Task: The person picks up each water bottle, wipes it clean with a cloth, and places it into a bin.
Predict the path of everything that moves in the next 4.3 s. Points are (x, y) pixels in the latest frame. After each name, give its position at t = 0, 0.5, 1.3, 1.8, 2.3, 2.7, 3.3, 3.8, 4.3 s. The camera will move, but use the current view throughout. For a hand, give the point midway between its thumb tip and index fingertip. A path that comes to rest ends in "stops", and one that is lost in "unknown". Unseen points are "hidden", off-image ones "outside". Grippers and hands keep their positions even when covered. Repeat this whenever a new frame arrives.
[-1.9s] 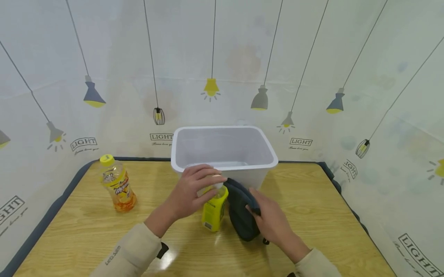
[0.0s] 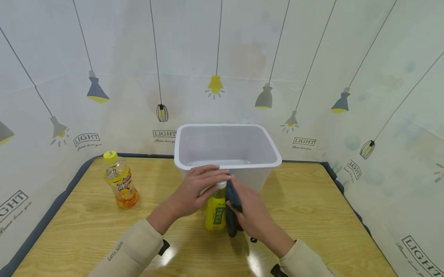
dark folded cloth: (233, 207) (233, 208) (242, 213) (235, 215) (233, 205) (233, 206) (242, 212) (235, 213) (235, 206)
right hand: (229, 186) (229, 192) (232, 216) (229, 202) (229, 185) (231, 191) (232, 220) (229, 199) (231, 191)

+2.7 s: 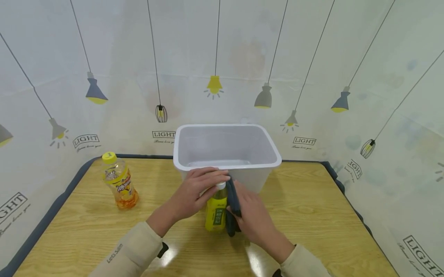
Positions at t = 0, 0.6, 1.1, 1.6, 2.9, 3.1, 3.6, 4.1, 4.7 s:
yellow drink bottle with white cap: (216, 208) (217, 208) (218, 208) hidden (219, 207) (219, 207) (220, 207) (221, 207) (224, 201)
dark folded cloth: (232, 207) (242, 213) (234, 214) (234, 207) (248, 210) (268, 208) (296, 211) (290, 220) (290, 223)
right hand: (230, 191) (232, 220) (229, 199) (231, 191) (254, 200) (274, 193) (300, 206) (267, 226) (279, 191)

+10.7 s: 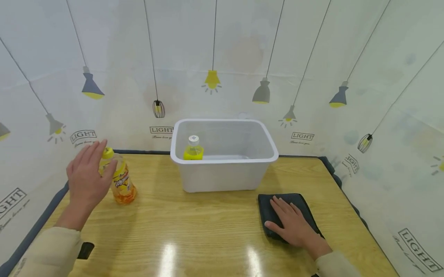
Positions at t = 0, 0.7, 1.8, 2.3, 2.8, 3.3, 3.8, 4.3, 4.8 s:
orange tea bottle with yellow cap: (120, 178) (120, 178) (165, 192) (205, 197) (218, 200) (219, 204) stops
dark folded cloth: (287, 216) (287, 215) (262, 205) (255, 208) (246, 204) (240, 200) (231, 195) (231, 195) (234, 198)
left hand: (116, 149) (118, 150) (168, 166) (209, 171) (224, 174) (228, 178) stops
right hand: (267, 207) (263, 215) (257, 197) (253, 194) (246, 188) (238, 185) (228, 182) (230, 185) (232, 190)

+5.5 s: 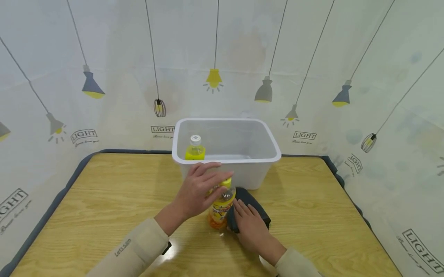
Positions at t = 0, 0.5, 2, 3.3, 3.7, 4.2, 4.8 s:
dark folded cloth: (248, 208) (239, 216) (235, 203) (240, 205) (241, 200) (233, 193) (233, 193)
right hand: (234, 215) (233, 193) (227, 198) (240, 192) (240, 184) (230, 178) (230, 181)

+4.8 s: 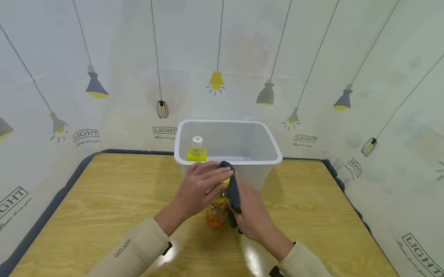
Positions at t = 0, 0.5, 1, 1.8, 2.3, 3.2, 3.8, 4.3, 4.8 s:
dark folded cloth: (234, 194) (239, 207) (240, 209) (235, 196) (236, 196) (244, 208) (238, 201) (234, 195) (237, 208)
right hand: (231, 182) (228, 204) (226, 204) (231, 180) (234, 186) (230, 207) (235, 184) (234, 186) (237, 208)

